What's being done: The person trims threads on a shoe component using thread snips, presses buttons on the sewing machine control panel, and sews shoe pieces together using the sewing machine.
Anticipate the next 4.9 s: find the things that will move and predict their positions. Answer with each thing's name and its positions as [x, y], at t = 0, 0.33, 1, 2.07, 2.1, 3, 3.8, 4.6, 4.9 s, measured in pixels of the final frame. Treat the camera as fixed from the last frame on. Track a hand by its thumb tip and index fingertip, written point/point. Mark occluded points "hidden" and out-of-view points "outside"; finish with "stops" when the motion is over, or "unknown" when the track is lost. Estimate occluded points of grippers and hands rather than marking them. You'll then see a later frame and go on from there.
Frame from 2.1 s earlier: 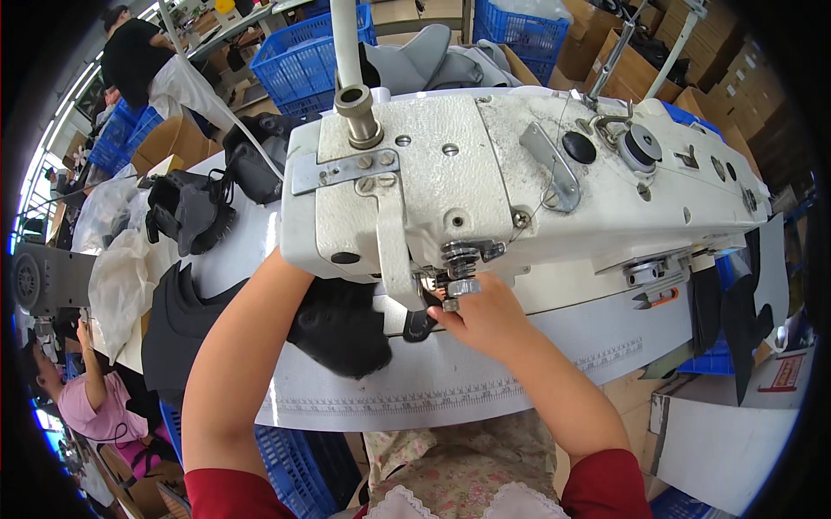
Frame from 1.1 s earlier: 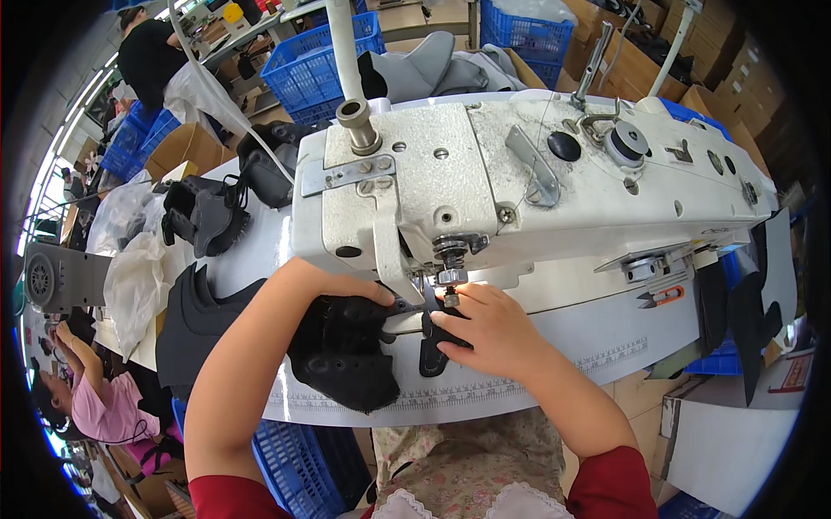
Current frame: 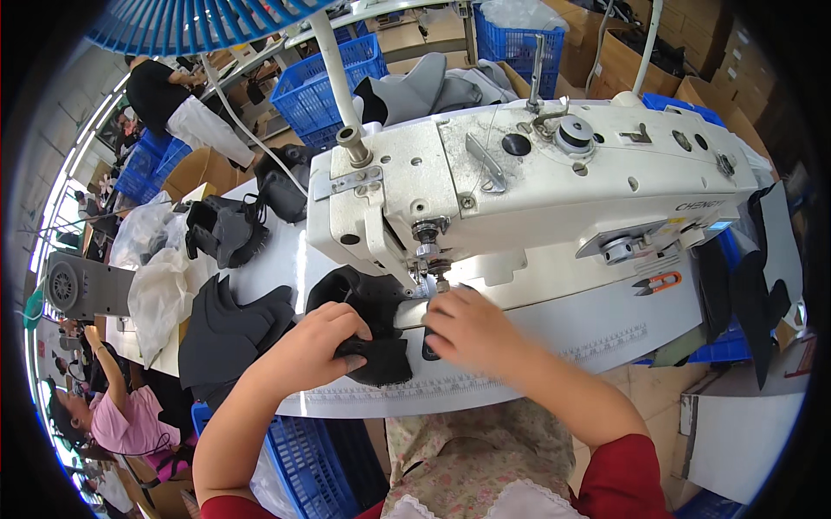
black shoe upper: [366, 318] [372, 317] [383, 312] [374, 307] [374, 307] [361, 298] [353, 300] [346, 296] [346, 294]
left hand: [359, 366]/[363, 339] [367, 354]/[367, 333] [386, 333]/[386, 310] [389, 361]/[394, 340] [387, 364]/[396, 338] [390, 341]/[402, 310] [394, 339]/[417, 312] [399, 333]/[423, 309] [401, 333]/[423, 310]
right hand: [434, 341]/[436, 322] [394, 357]/[406, 349] [426, 340]/[430, 329] [437, 353]/[436, 327] [437, 353]/[436, 328] [445, 319]/[441, 303] [449, 314]/[450, 305] stops

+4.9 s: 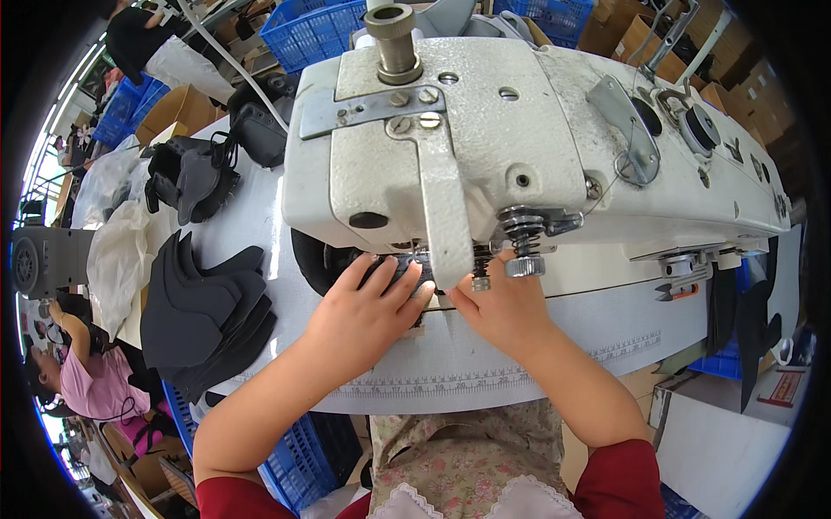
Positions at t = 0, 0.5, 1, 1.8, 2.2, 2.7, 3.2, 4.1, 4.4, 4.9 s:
left hand: [398, 316]/[428, 289] [402, 303]/[430, 279] [398, 303]/[419, 274] [397, 295]/[428, 273] [400, 301]/[421, 273] [398, 295]/[428, 275] [396, 296]/[428, 278] [392, 297]/[424, 277] stops
right hand: [459, 295]/[466, 282] [460, 289]/[469, 281] [465, 281]/[472, 282] [464, 275]/[472, 281] [465, 276]/[475, 282] [462, 276]/[471, 283] [465, 281]/[473, 283] stops

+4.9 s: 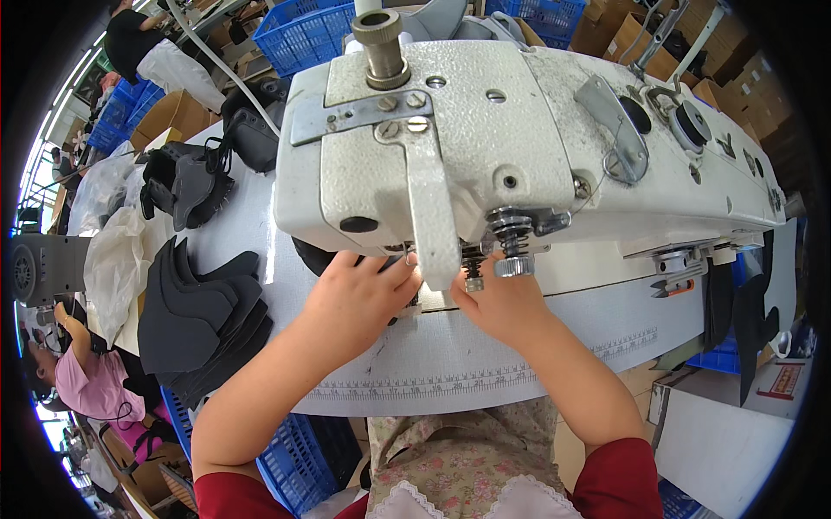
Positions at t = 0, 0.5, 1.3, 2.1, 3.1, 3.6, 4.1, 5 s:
black shoe upper: [318, 258] [318, 254] [316, 245] [376, 309] [379, 310] [309, 249] [311, 252] [334, 289]
left hand: [385, 294]/[420, 274] [388, 294]/[412, 276] [385, 286]/[393, 271] [372, 273]/[389, 259] [379, 272]/[392, 257] [373, 283]/[389, 262] [363, 314]/[371, 286] [342, 381]/[359, 360]
right hand: [461, 286]/[465, 283] [463, 285]/[464, 282] [459, 277]/[466, 280] [454, 274]/[467, 276] [452, 275]/[465, 277] [458, 281]/[466, 277] [467, 277]/[480, 280] [487, 292]/[494, 288]

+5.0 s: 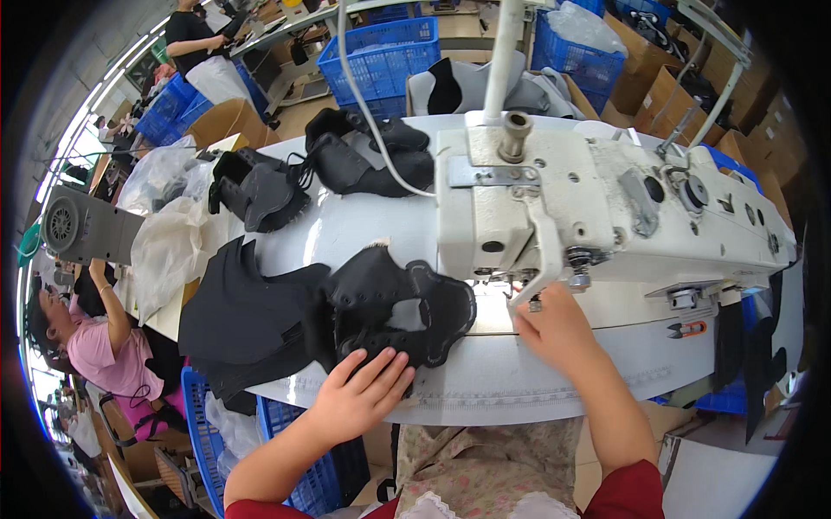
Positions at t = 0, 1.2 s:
black shoe upper: [390, 309] [434, 453]
orange thread snips: [687, 328] [555, 421]
left hand: [386, 392]/[406, 373] outside
right hand: [522, 323]/[528, 319] [552, 422]/[533, 398]

